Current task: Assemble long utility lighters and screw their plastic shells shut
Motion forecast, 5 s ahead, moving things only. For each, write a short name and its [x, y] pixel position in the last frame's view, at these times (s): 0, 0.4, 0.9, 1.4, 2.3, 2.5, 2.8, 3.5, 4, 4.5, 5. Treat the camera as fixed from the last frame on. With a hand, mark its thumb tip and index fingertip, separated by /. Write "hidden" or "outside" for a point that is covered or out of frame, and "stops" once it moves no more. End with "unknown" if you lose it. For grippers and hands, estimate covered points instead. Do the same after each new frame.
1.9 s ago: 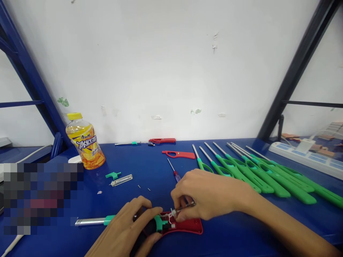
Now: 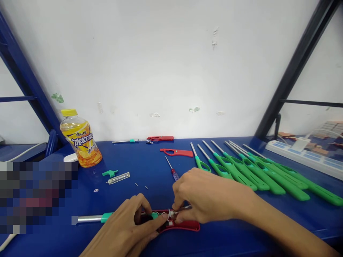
red utility lighter with metal nozzle: [163, 220] [163, 219] [163, 220] [163, 218] [162, 221] [162, 220] [159, 222] [159, 222] [157, 226] [158, 223] [159, 222]
red shell cover with green switch: [177, 152] [177, 152] [177, 152] [177, 152] [173, 154] [174, 152] [171, 148] [159, 191] [163, 210] [165, 217] [165, 218]
left hand: [152, 228]/[169, 217] [155, 228]/[170, 215] [154, 229]/[170, 218] [153, 227]/[169, 216] [155, 228]/[165, 210] [154, 225]/[164, 210] [127, 207]/[139, 196] [109, 205]/[113, 184] [132, 208]/[138, 199] [142, 211]/[145, 209] [144, 210]/[148, 210]
right hand: [177, 222]/[176, 217] [176, 221]/[179, 219] [181, 216]/[178, 220] [171, 203]/[172, 200] [189, 159]/[175, 153] [186, 157]/[175, 147] [171, 162]/[167, 142] [173, 215]/[170, 203] [177, 230]/[172, 211] [178, 235]/[173, 213] [174, 238]/[174, 214]

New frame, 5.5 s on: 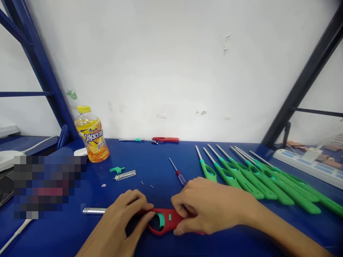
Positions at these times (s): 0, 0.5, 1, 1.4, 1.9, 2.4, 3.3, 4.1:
red utility lighter with metal nozzle: [165, 221] [165, 222] [166, 221] [164, 219] [167, 188] [167, 193] [163, 204] [166, 204]
red shell cover with green switch: [171, 218] [171, 219] [172, 218] [171, 213] [172, 185] [171, 189] [169, 199] hidden
left hand: [151, 210]/[154, 212] [149, 210]/[156, 212] [158, 231]/[155, 211] [160, 228]/[157, 208] [139, 197]/[140, 181] [146, 206]/[148, 186] [126, 209]/[145, 202] [137, 206]/[149, 196]
right hand: [175, 239]/[193, 221] [174, 240]/[192, 218] [174, 239]/[192, 218] [167, 237]/[175, 214] [176, 196]/[181, 193] [173, 205]/[178, 197] [168, 212]/[182, 217] [164, 201]/[169, 211]

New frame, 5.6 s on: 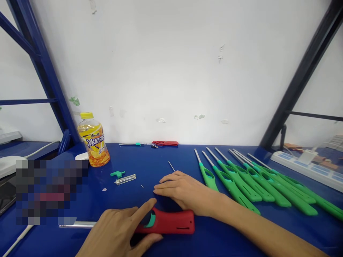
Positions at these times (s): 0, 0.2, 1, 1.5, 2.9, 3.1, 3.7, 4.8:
red utility lighter with metal nozzle: [157, 222] [156, 219] [155, 216] [156, 216] [149, 202] stops
tiny screw: [152, 190] [152, 190] [152, 190] hidden [174, 187] [174, 186] hidden hidden
left hand: [154, 232]/[155, 202] [153, 228]/[155, 199] [152, 223]/[153, 198] [152, 222]/[153, 198] [142, 206]/[149, 188] stops
right hand: [169, 199]/[152, 194] [169, 194]/[157, 194] [166, 184]/[169, 183] [158, 190]/[166, 188] [175, 188]/[186, 195] [173, 190]/[185, 194] [172, 191]/[176, 195] [181, 169]/[185, 168]

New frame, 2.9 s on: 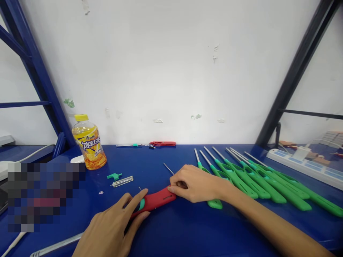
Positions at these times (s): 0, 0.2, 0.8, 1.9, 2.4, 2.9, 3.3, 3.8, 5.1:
small screwdriver: [169, 169] [169, 169] [169, 169] [174, 169] [180, 160] [177, 168] [177, 169] [176, 169] [174, 172]
right hand: [172, 189]/[183, 195] [170, 191]/[182, 195] [169, 192]/[173, 195] [178, 169]/[182, 168] [183, 147]/[175, 144] [179, 156]/[168, 154] [178, 157]/[168, 154] [179, 158]/[168, 155] [173, 164]/[164, 160]

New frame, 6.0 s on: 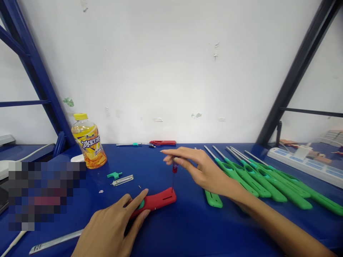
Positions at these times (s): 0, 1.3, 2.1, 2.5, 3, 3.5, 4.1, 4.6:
red utility lighter with metal nozzle: [146, 205] [146, 205] [146, 205] [146, 205] [146, 205] [146, 205] [149, 207] [183, 163]
small screwdriver: [175, 171] [175, 170] [174, 172] [173, 173] [173, 174] [178, 167] [178, 190] [197, 162]
left hand: [142, 207]/[147, 190] [142, 208]/[146, 190] [142, 207]/[146, 190] [142, 208]/[146, 190] [143, 208]/[146, 191] [142, 208]/[146, 190] [146, 212]/[149, 189] [132, 207]/[146, 190]
right hand: [174, 161]/[162, 158] [174, 161]/[162, 156] [173, 162]/[164, 161] [173, 164]/[161, 160] [171, 166]/[161, 160] [175, 155]/[172, 155] [158, 209]/[160, 200] [185, 169]/[193, 174]

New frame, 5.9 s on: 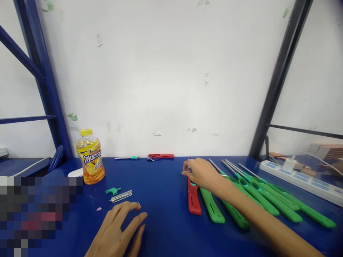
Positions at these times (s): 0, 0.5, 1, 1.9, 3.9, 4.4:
small screwdriver: [189, 168] [177, 150] hidden hidden [194, 181] [190, 182]
red hollow lighter shell half: [161, 156] [156, 155] [156, 188] [163, 215] [159, 225] [159, 225]
red shell cover: [161, 155] [156, 154] [156, 185] [175, 180] stops
metal nozzle tube with green collar: [133, 158] [133, 158] [133, 158] [133, 158] [133, 216] [130, 219]
right hand: [184, 172]/[186, 171] [161, 162]/[161, 156] [170, 193]/[170, 183] [175, 187]/[177, 178] [150, 206]/[154, 214] [153, 209]/[154, 215]

